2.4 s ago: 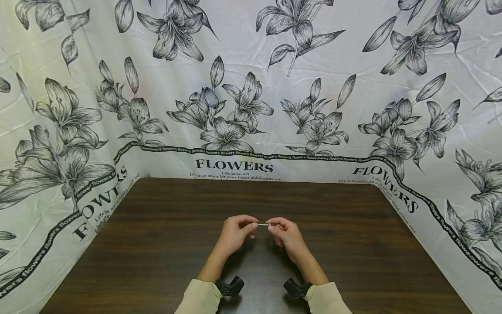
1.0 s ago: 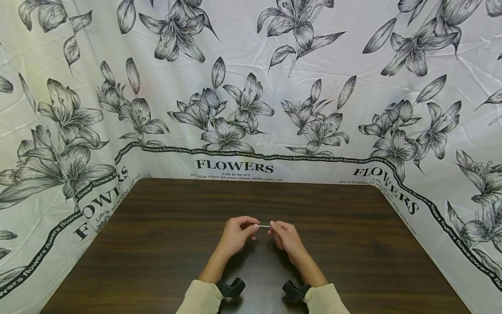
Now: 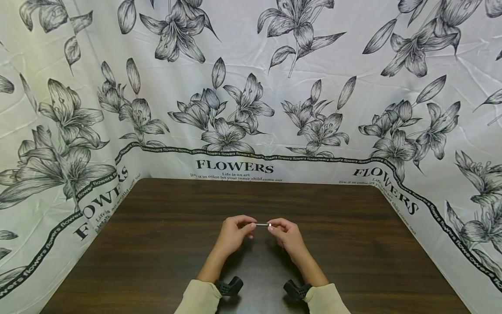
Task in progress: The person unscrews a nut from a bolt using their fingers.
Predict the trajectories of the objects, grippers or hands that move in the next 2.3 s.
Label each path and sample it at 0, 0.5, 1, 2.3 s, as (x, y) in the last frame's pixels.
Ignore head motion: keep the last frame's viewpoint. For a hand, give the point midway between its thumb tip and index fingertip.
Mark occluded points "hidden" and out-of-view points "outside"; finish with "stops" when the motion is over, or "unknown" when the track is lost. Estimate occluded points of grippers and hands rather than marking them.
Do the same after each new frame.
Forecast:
silver metal bolt: (261, 225) (256, 227) (254, 230) (252, 234)
small silver nut: (270, 225) (270, 229) (276, 231) (275, 234)
left hand: (250, 225) (246, 228) (244, 230) (242, 234)

